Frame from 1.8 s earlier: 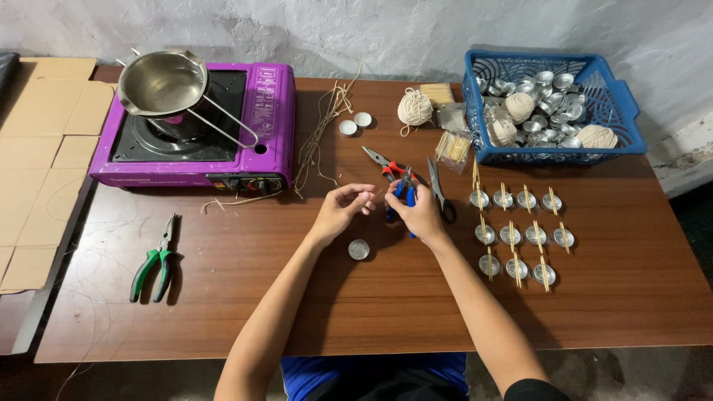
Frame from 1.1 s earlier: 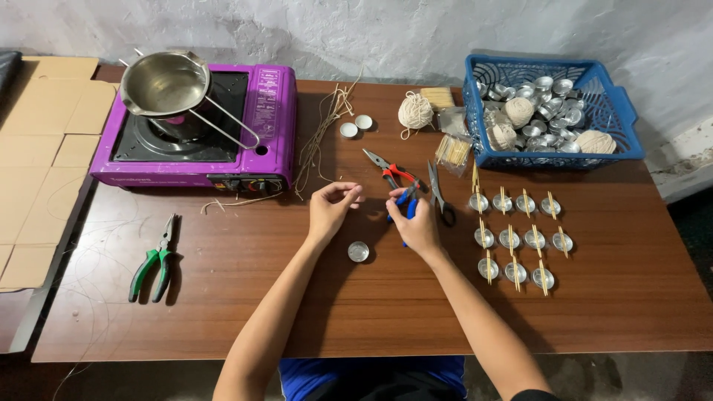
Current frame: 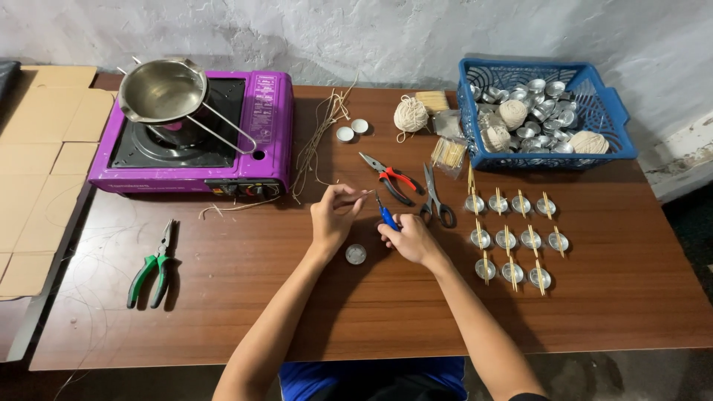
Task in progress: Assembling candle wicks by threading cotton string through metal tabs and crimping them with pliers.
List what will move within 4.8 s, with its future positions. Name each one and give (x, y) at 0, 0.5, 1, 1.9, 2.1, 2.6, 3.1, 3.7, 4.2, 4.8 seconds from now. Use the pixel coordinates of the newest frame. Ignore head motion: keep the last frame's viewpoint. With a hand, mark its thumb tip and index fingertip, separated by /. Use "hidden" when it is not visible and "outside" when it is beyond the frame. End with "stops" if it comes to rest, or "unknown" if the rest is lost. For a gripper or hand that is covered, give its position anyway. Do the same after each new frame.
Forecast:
left hand: (366, 198)/(355, 191) (365, 200)/(352, 192) (361, 198)/(350, 194) (365, 201)/(353, 194) (364, 202)/(354, 195) (367, 202)/(357, 196) (348, 199)/(345, 194) (373, 208)/(368, 203) (360, 192)/(361, 188) (360, 193)/(360, 188)
right hand: (379, 228)/(384, 239) (379, 225)/(387, 243) (380, 227)/(392, 242) (383, 229)/(395, 245) (383, 228)/(396, 243) (383, 229)/(396, 244) (382, 233)/(391, 247) (387, 234)/(400, 234) (386, 239)/(407, 229) (386, 239)/(415, 223)

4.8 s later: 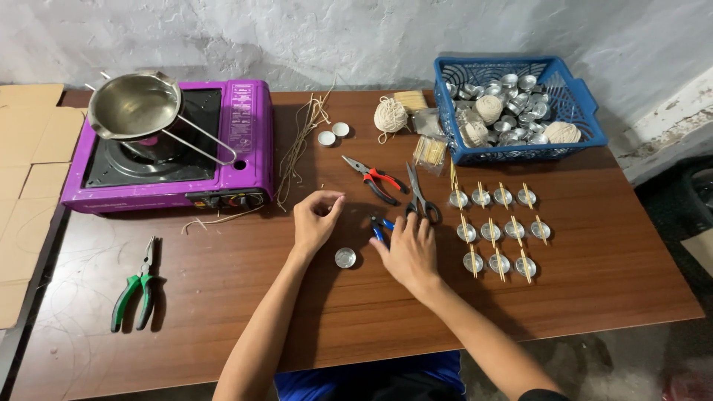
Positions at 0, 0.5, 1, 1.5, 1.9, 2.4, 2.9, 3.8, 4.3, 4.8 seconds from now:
right hand: (374, 242)/(402, 224) (420, 169)/(420, 160) (425, 165)/(417, 163) (424, 167)/(415, 163) (422, 165)/(416, 161) (420, 164)/(417, 163) (421, 165)/(420, 165) (424, 173)/(425, 173) (421, 175)/(420, 171) (426, 171)/(424, 168)

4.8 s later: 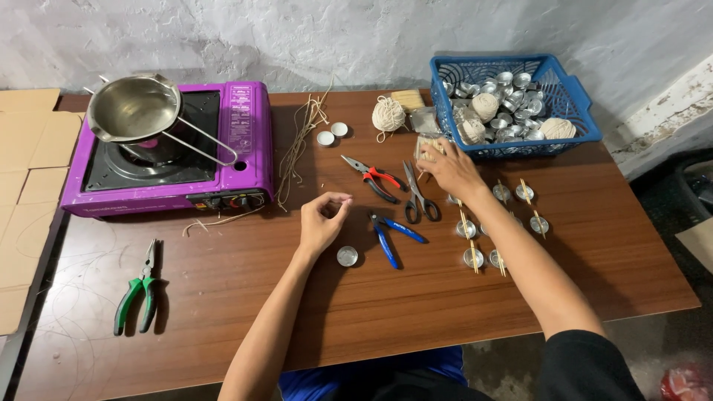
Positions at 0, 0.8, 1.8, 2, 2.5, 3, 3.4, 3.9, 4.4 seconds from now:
pair of wooden toothpicks: (423, 159) (363, 201) stops
left hand: (351, 203)/(351, 198) (361, 201)/(360, 197) (364, 206)/(359, 200) (361, 209)/(360, 202) (363, 211)/(363, 204) (359, 210)/(360, 201) (361, 210)/(362, 202) (365, 205)/(363, 203) (365, 206)/(365, 204)
right hand: (426, 169)/(424, 166) (361, 208)/(357, 202) (362, 208)/(359, 202) (369, 205)/(363, 198) (372, 203)/(367, 195) (371, 206)/(365, 196) (372, 203)/(367, 196) (370, 205)/(365, 200) (368, 207)/(364, 202)

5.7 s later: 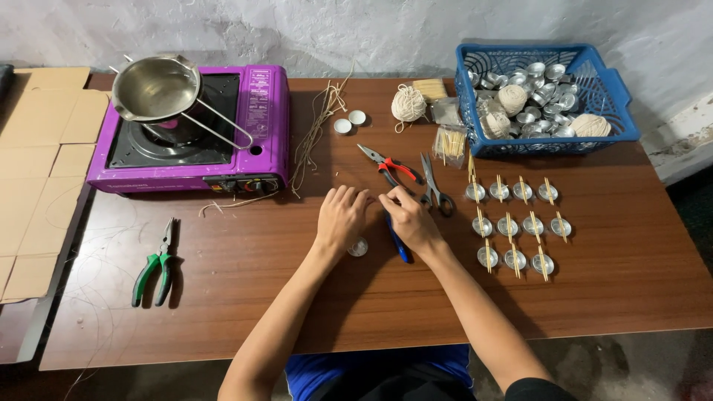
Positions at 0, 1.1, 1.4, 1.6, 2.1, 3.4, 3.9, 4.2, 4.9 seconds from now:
left hand: (371, 197)/(367, 195) (376, 199)/(374, 197) (377, 195)/(382, 190) (379, 199)/(380, 190) (372, 194)/(374, 196) stops

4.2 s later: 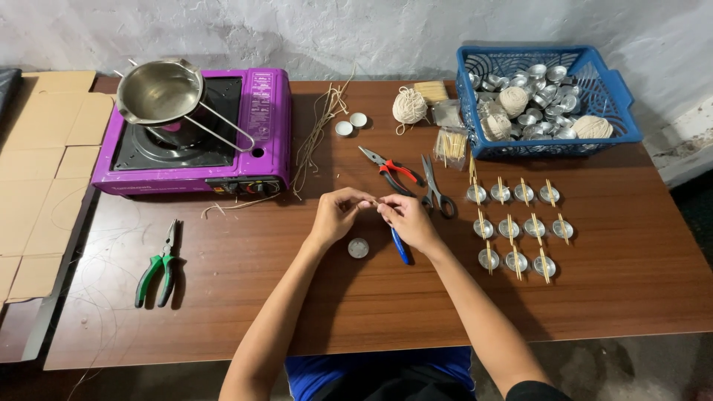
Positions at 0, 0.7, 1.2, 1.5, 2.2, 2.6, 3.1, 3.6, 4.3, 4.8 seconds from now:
red-and-black long-nose pliers: (387, 166) (387, 166) (387, 166) (387, 166) (386, 164) (392, 167) (388, 197) (388, 199) (381, 205) (382, 206)
pair of wooden toothpicks: (374, 203) (376, 203) (377, 200) (375, 198) (361, 187) (359, 179) stops
left hand: (374, 201)/(376, 200) (377, 205)/(376, 201) (375, 202)/(373, 200) (377, 199)/(376, 194) (362, 190)/(366, 183) (357, 186)/(350, 172) (360, 186)/(346, 165) (358, 185)/(343, 165) (356, 182)/(358, 179) (357, 181)/(357, 178)
right hand: (381, 205)/(376, 203) (379, 205)/(375, 204) (380, 204)/(377, 202) (379, 201)/(376, 198) (385, 185)/(401, 175) (396, 180)/(404, 181) (400, 208)/(397, 209) (396, 210)/(397, 210) (387, 218)/(392, 224) (388, 217)/(391, 224)

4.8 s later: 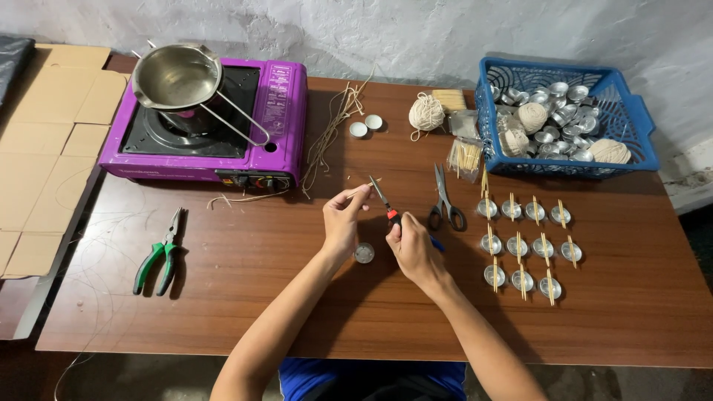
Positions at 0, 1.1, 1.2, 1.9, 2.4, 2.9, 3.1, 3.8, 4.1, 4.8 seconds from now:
left hand: (370, 186)/(370, 184) (379, 189)/(378, 185) (378, 191)/(377, 187) (376, 191)/(376, 187) (373, 188)/(373, 184) (372, 188)/(373, 184) (372, 188)/(373, 185) (374, 189)/(374, 187) (376, 190)/(377, 188) (384, 193)/(376, 178)

